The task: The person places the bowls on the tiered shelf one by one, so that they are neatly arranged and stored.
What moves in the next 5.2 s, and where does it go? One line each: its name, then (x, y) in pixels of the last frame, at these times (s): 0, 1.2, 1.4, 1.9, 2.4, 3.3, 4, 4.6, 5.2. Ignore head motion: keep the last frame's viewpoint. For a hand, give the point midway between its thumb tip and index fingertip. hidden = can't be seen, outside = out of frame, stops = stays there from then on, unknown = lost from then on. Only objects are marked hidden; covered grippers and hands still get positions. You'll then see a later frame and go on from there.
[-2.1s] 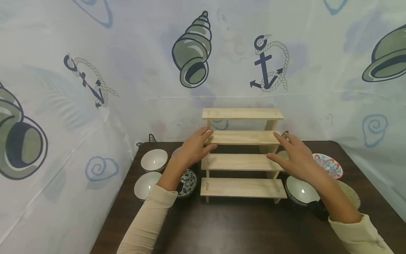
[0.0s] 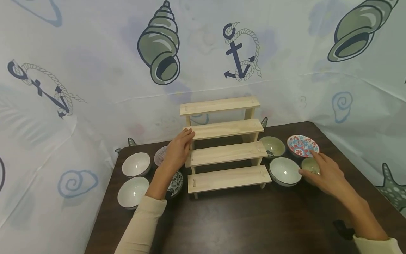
olive green bowl with dark rim: (316, 170) (317, 174) (317, 173) (315, 171) (314, 162) (297, 144) (277, 132) (260, 131) (244, 131)
right hand: (299, 159) (308, 170) (308, 170) (311, 169) (311, 159) (295, 139) (278, 128) (263, 126) (247, 126)

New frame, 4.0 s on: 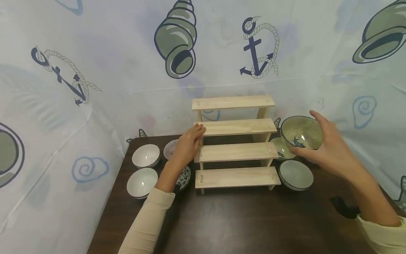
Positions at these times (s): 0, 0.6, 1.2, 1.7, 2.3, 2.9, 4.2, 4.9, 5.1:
olive green bowl with dark rim: (302, 133) (287, 130) (269, 128) (259, 122) (247, 116) (239, 112) (227, 98) (221, 93) (219, 93)
right hand: (294, 128) (279, 126) (263, 125) (251, 118) (240, 113) (233, 109) (221, 95) (215, 90) (214, 89)

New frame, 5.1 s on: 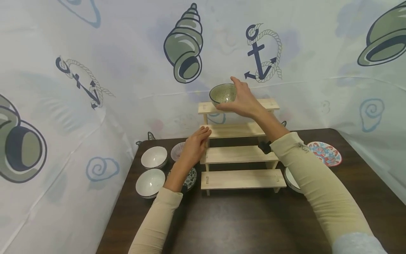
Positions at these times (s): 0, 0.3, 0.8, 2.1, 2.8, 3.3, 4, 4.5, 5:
right hand: (219, 92) (217, 91) (215, 90) (217, 94) (226, 98) (232, 101) (245, 109) (256, 113) (264, 118)

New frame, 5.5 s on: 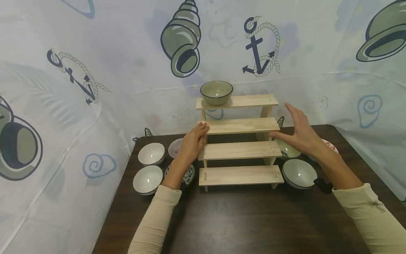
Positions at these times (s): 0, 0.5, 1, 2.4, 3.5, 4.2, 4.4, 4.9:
right hand: (272, 119) (281, 124) (289, 127) (306, 139) (313, 144) stops

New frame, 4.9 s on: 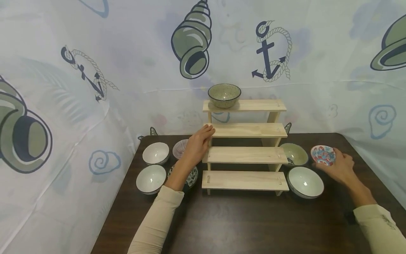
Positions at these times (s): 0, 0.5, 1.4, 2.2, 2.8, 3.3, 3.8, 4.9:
red and blue floral bowl: (327, 157) (326, 156) (331, 147) (326, 142) (321, 140) (315, 136) (307, 131) (287, 117)
right hand: (320, 156) (320, 154) (324, 145) (320, 139) (315, 136) (306, 134) (295, 131) (276, 115)

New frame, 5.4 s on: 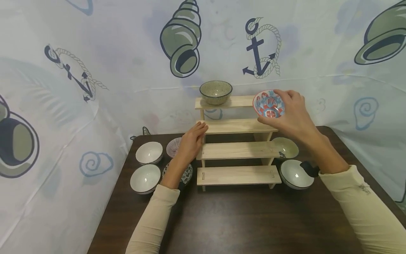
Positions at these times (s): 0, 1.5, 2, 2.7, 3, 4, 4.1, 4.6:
red and blue floral bowl: (270, 105) (257, 91) (252, 86) (251, 87) (251, 89) stops
right hand: (260, 105) (248, 88) (244, 83) (243, 81) (243, 83) (244, 88) (245, 89) unknown

